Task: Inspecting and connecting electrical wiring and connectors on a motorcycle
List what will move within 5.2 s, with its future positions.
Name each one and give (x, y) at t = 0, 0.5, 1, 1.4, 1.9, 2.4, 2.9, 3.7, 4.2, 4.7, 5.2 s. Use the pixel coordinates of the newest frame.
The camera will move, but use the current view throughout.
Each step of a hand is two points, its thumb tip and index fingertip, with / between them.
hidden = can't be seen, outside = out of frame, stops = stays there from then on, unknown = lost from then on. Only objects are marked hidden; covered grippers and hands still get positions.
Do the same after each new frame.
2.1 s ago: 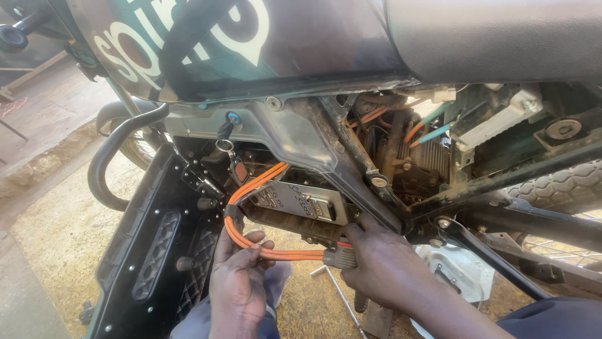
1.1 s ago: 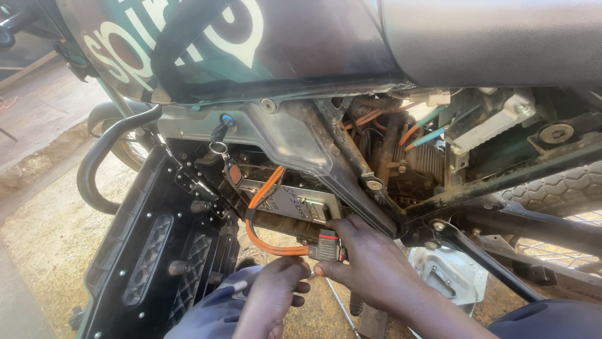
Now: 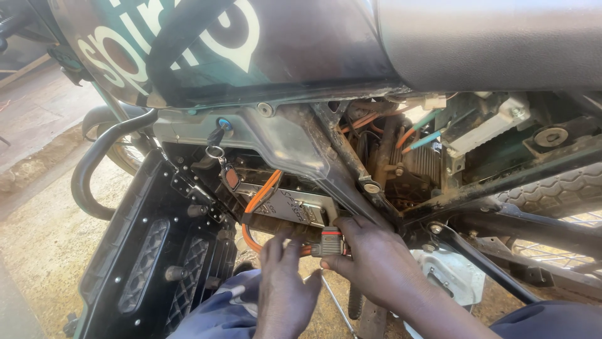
left hand: (318, 272)/(301, 232) (337, 265)/(315, 242) (334, 273)/(329, 241) (333, 269)/(318, 233) (331, 271)/(322, 231) (330, 271)/(322, 233) (329, 278)/(328, 238) (326, 276)/(321, 237) (332, 277)/(330, 241) (333, 280)/(328, 236) (336, 278)/(324, 236)
right hand: (324, 264)/(341, 243) (329, 261)/(316, 237) (337, 250)/(328, 246) (330, 246)/(326, 240) (331, 250)/(328, 242) (331, 251)/(329, 242) (331, 252)/(330, 246) (332, 254)/(330, 248) (335, 248)/(334, 250) (337, 253)/(333, 243) (339, 243)/(336, 240)

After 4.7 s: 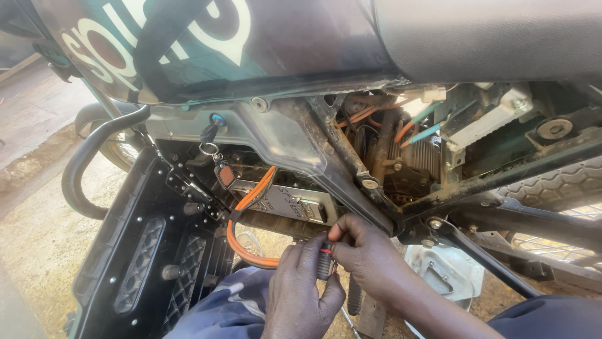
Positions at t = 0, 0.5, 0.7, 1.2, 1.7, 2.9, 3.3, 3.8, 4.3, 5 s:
orange power cable with grey plug: (234, 243) (238, 244) (237, 243) (235, 243) (235, 243) (235, 232) (248, 193) hidden hidden (293, 209)
left hand: (333, 280)/(326, 236) (335, 279)/(323, 235) (332, 277)/(321, 235) (332, 281)/(325, 240) (335, 284)/(326, 239) (296, 295)/(304, 257) (286, 233)/(283, 209) (301, 186)/(283, 162) (302, 192)/(282, 167) (288, 182)/(294, 185)
right hand: (336, 253)/(332, 242) (338, 243)/(334, 239) (335, 246)/(332, 241) (336, 254)/(332, 249) (341, 254)/(336, 249) (375, 201)/(376, 176) (378, 183)/(374, 189) (375, 139)/(379, 107) (364, 130)/(390, 96) (376, 149)/(375, 104)

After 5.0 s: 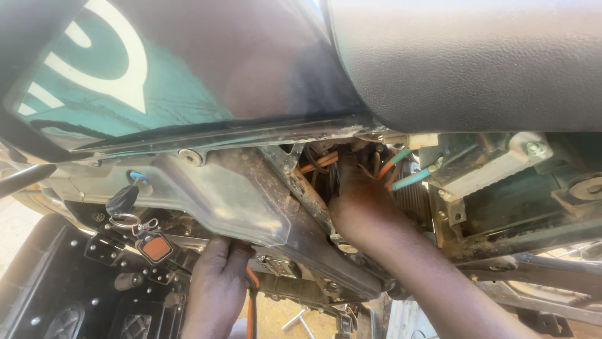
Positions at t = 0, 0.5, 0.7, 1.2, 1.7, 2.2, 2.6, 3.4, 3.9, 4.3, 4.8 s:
orange power cable with grey plug: (252, 280) (259, 283) (258, 281) (255, 283) (251, 284) (261, 283) (262, 284) (262, 284) (260, 284) (261, 283) (266, 284)
small cream male wire plug: (415, 141) (415, 141) (415, 141) (415, 141) (415, 141) (415, 141) (415, 141) (415, 141) (415, 141) (415, 141) (391, 141)
cream female wire socket with latch: (428, 140) (428, 140) (428, 140) (428, 140) (428, 140) (428, 140) (428, 140) (428, 140) (428, 140) (428, 140) (411, 141)
left hand: (244, 245)/(252, 246) (242, 250)/(254, 253) (245, 247)/(255, 253) (233, 254)/(233, 242) (240, 238)/(243, 240) (246, 242)/(252, 248) (246, 242)/(251, 248) (247, 246)/(251, 250) (248, 247)/(246, 257) (248, 248)/(250, 250) (248, 246)/(247, 251)
right hand: (347, 203)/(341, 143) (333, 201)/(314, 207) (322, 190)/(323, 171) (311, 183)/(341, 207) (298, 207)/(321, 194) (322, 185)/(328, 181) (326, 180)/(325, 145) (328, 170)/(335, 148) (330, 147)/(326, 139) (336, 154)/(326, 150) (427, 139)/(425, 146)

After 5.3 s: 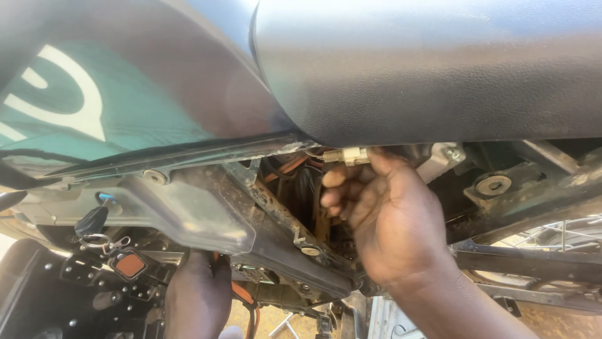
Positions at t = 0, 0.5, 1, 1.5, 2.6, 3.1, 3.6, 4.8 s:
orange power cable with grey plug: (242, 294) (223, 290) stops
small cream male wire plug: (335, 156) (335, 158) (335, 161) (335, 164) (341, 163) (325, 187) (312, 188) (337, 170)
cream female wire socket with latch: (356, 155) (357, 158) (357, 155) (357, 158) (354, 160) (356, 160) (368, 166) (355, 158)
left hand: (222, 260)/(214, 253) (337, 202)/(347, 152) (339, 200)/(336, 153) (323, 175)/(339, 156) (324, 180)/(324, 175) (307, 194)/(310, 190) (299, 187)/(297, 180) (325, 171)/(321, 160)
right hand: (374, 154)/(357, 167) (373, 162)/(360, 189) (371, 166)/(361, 170) (372, 163)/(355, 164) (368, 163)/(363, 179) (373, 157)/(378, 183) (386, 157)/(367, 164) (367, 161)/(360, 184)

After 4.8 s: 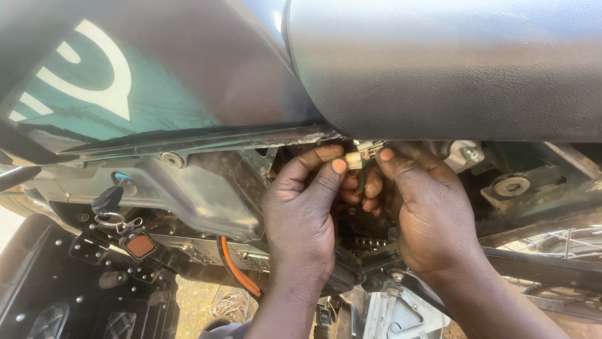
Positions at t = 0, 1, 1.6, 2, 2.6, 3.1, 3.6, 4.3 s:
left hand: (341, 161)/(337, 150) (343, 182)/(346, 148) (345, 166)/(340, 152) (347, 159)/(345, 151) (349, 158)/(344, 151) (350, 159)/(344, 153) (348, 160)/(342, 151) (352, 157)/(351, 153)
right hand: (383, 153)/(375, 175) (381, 196)/(367, 176) (379, 168)/(368, 164) (381, 154)/(369, 159) (382, 155)/(373, 156) (380, 155)/(369, 158) (387, 154)/(377, 152) (382, 157)/(370, 162)

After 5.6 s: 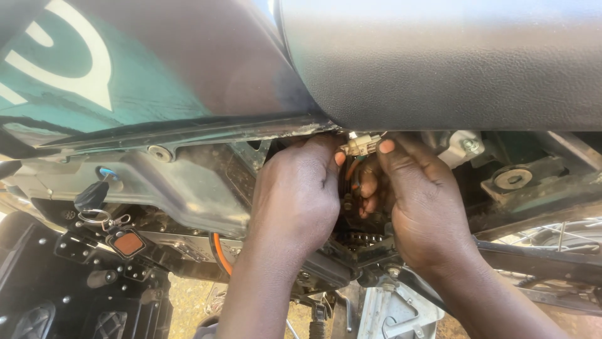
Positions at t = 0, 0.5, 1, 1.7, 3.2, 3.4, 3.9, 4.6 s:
left hand: (336, 162)/(332, 163) (350, 162)/(347, 170) (344, 155)/(346, 159) (340, 161)/(343, 153) (338, 157)/(334, 159) (339, 156)/(339, 157) (343, 154)/(348, 150) (345, 158)/(351, 165)
right hand: (384, 141)/(369, 162) (377, 150)/(361, 153) (379, 154)/(366, 157) (374, 152)/(376, 170) (381, 151)/(365, 163) (381, 143)/(366, 161) (367, 156)/(366, 180) (359, 170)/(357, 151)

